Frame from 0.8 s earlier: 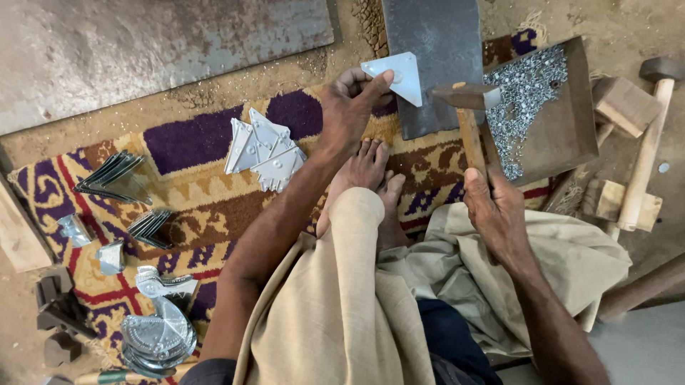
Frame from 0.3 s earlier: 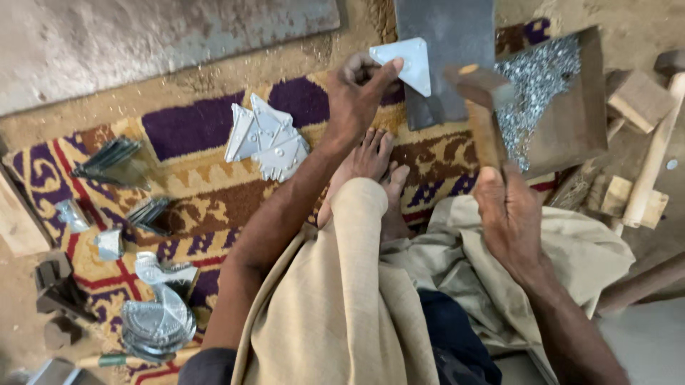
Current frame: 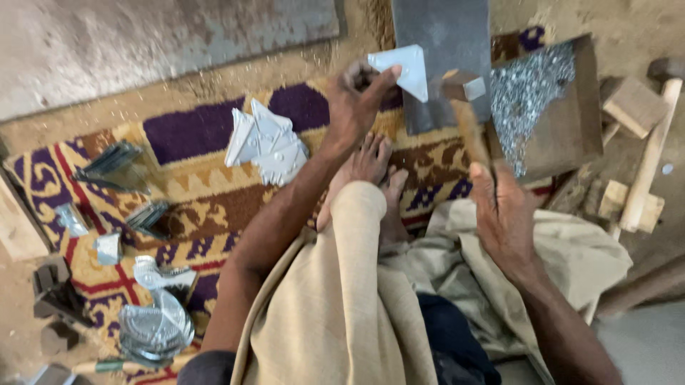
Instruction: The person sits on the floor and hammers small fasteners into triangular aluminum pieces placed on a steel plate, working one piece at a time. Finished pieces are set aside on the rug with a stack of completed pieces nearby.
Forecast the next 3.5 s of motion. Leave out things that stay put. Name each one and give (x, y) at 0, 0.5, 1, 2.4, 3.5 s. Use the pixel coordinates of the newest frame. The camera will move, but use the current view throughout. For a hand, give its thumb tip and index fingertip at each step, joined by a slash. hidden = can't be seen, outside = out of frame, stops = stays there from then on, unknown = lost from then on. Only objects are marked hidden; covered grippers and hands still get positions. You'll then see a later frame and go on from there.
wooden-handled steel hammer: (464, 115) (581, 164) (458, 93) (455, 78) (455, 78)
triangular aluminum piece: (406, 67) (406, 67) (352, 84) hidden hidden
bunch of flat triangular aluminum pieces: (267, 144) (267, 144) (267, 144) (258, 137) (279, 137)
left hand: (395, 72)/(389, 75) (395, 69)/(389, 73) (340, 74)/(343, 72) (304, 151)/(275, 129) (307, 128)/(247, 99)
right hand: (475, 169)/(477, 175) (530, 191)/(510, 184) (460, 143)/(452, 163) (531, 132)/(514, 134) (534, 131)/(531, 141)

